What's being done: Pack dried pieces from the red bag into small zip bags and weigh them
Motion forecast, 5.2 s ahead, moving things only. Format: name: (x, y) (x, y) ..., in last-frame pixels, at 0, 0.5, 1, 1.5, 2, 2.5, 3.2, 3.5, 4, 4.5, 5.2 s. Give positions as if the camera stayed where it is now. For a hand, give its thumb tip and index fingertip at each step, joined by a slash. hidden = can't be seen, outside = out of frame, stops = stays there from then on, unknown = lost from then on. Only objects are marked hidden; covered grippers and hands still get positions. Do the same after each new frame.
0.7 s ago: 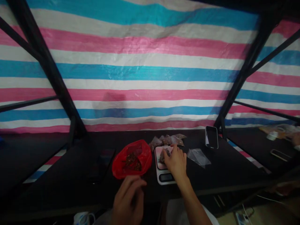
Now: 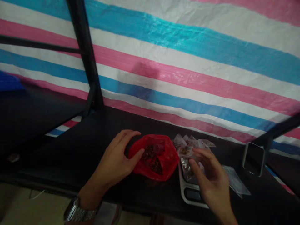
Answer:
filled small zip bag: (188, 164) (157, 156) (159, 155) (158, 156) (159, 155) (169, 150) (196, 160) (198, 162) (198, 162) (198, 162) (186, 149)
left hand: (141, 146)/(142, 135) (140, 143)/(145, 141) (137, 144)/(141, 141) (138, 144)/(142, 143) (140, 144)/(144, 143) (141, 144)/(143, 142) (144, 145)/(140, 136) (133, 138)/(138, 136) (130, 136)/(138, 138) (121, 137)/(130, 139) (180, 152)/(180, 144)
right hand: (189, 157)/(189, 151) (156, 158)/(152, 148) (160, 155)/(155, 144) (162, 157)/(156, 144) (163, 158)/(157, 142) (166, 153)/(168, 139) (199, 159)/(199, 148) (220, 155)/(219, 151) (218, 155)/(216, 152) (208, 158)/(206, 150) (191, 150)/(197, 143)

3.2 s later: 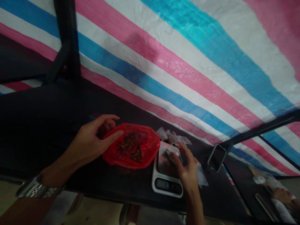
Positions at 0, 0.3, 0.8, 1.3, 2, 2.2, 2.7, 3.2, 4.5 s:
filled small zip bag: (172, 154) (174, 157) (174, 157) (174, 157) (166, 143) (152, 144) (146, 144) (143, 144) (143, 146)
left hand: (122, 130)/(119, 120) (110, 121)/(117, 120) (106, 116)/(117, 122) (94, 116)/(106, 122) (161, 144)/(162, 136) (153, 135)/(155, 134) (142, 132)/(144, 136) stops
right hand: (175, 153)/(178, 144) (195, 152)/(195, 149) (193, 152)/(192, 149) (184, 153)/(184, 147) (171, 144)/(178, 138) (166, 143)/(171, 135) (159, 138)/(153, 142) (154, 137)/(149, 141) (155, 137)/(151, 143)

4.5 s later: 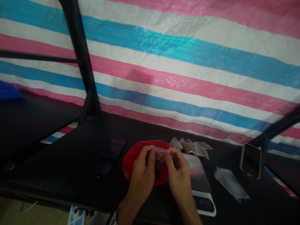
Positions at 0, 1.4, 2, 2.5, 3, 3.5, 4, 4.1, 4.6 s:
filled small zip bag: (159, 160) (161, 160) (176, 153) (183, 144) stops
white digital scale: (198, 184) (198, 184) (198, 184) (198, 184) (198, 184) (202, 190) (201, 193) (200, 193) (196, 194)
left hand: (155, 148)/(158, 151) (160, 152)/(163, 154) (157, 152)/(160, 146) (144, 149)/(149, 148) (178, 170)/(179, 166) (179, 167)/(178, 162) (182, 154)/(184, 155) (184, 150)/(187, 153) (196, 156)/(194, 156)
right hand: (166, 150)/(165, 156) (164, 153)/(164, 157) (186, 144)/(183, 145) (226, 165)/(224, 163) (227, 171)/(224, 167) (208, 159)/(201, 160) (202, 147)/(196, 151) (199, 145)/(194, 151) (230, 173)/(226, 170)

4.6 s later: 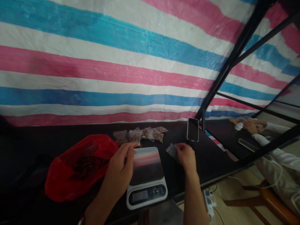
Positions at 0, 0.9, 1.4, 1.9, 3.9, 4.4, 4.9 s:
clear small zip bag: (172, 151) (118, 167) (110, 184) (89, 199) (37, 205) (42, 187) (67, 179)
red plastic bag: (82, 167) (82, 167) (82, 167) (79, 170) (89, 177) (80, 177) (33, 193)
small clear plastic cup: hidden hidden hidden hidden hidden (99, 166) (89, 159)
left hand: (133, 146)/(138, 146) (119, 152)/(132, 152) (112, 173)/(128, 173) (92, 200)/(96, 180) (36, 186)/(44, 182) (43, 182)/(54, 174) (65, 186)/(66, 166)
right hand: (178, 147)/(176, 145) (119, 157)/(118, 162) (118, 168)/(124, 179) (90, 151)/(85, 154) (96, 185)/(87, 183) (95, 178)/(96, 167) (82, 174)/(89, 158)

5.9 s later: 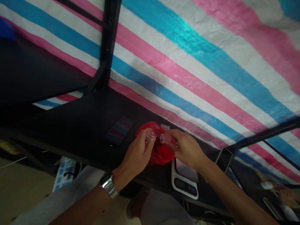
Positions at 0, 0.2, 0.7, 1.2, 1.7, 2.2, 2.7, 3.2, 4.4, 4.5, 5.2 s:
clear small zip bag: (150, 137) (145, 139) (150, 136) (150, 136) (157, 135) (153, 133) (148, 134) (146, 157) (153, 144) (152, 143) (157, 144)
red plastic bag: (156, 143) (155, 143) (163, 145) (164, 140) (168, 148) (169, 146) (165, 144) (162, 149) (174, 143) stops
small clear plastic cup: (166, 139) (158, 146) hidden hidden hidden hidden (166, 145) (167, 152) hidden hidden (175, 145)
left hand: (153, 138)/(153, 131) (150, 141)/(146, 132) (145, 140)/(152, 131) (155, 137)/(153, 127) (156, 136)/(161, 126) (152, 133)/(160, 128) (156, 133)/(153, 124) (154, 150)/(150, 144) (158, 149)/(154, 141) (159, 146)/(152, 140) (160, 145)/(159, 136)
right hand: (167, 142)/(162, 136) (163, 150)/(156, 145) (170, 155)/(165, 149) (170, 146)/(170, 127) (170, 166)/(166, 156) (173, 160)/(174, 156) (171, 145)/(165, 145) (171, 152)/(165, 148) (169, 155)/(163, 151) (166, 154)/(160, 149) (172, 151)/(169, 144)

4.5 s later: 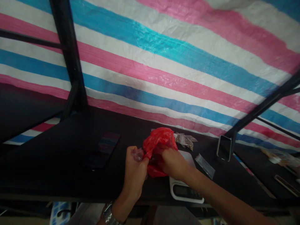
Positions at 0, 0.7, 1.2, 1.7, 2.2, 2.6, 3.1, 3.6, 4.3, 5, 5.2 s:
clear small zip bag: (139, 155) (143, 155) (156, 158) (134, 157) (139, 159) (134, 173) (132, 173) (134, 158) (153, 162) (154, 160) (139, 151)
red plastic bag: (160, 150) (152, 152) (152, 152) (152, 152) (150, 153) (151, 152) (150, 153) (137, 150) stops
small clear plastic cup: hidden (162, 151) (158, 155) (158, 152) (155, 153) (154, 153) (154, 156) (159, 149) (156, 157) (159, 158) (159, 143)
left hand: (147, 156)/(138, 151) (147, 155)/(144, 145) (159, 161)/(155, 146) (141, 150)/(134, 146) (141, 159)/(143, 160) (142, 151)/(144, 151) (140, 149)/(139, 150) (143, 155)/(133, 143) (157, 165)/(156, 148) (157, 162)/(157, 148) (142, 153)/(143, 145)
right hand: (160, 162)/(153, 157) (160, 158)/(156, 151) (163, 159)/(151, 151) (161, 153)/(156, 150) (157, 154)/(152, 151) (155, 158)/(149, 154) (154, 162)/(148, 155) (155, 156)/(152, 148) (162, 163)/(147, 155) (161, 165)/(145, 156) (162, 150)/(151, 141)

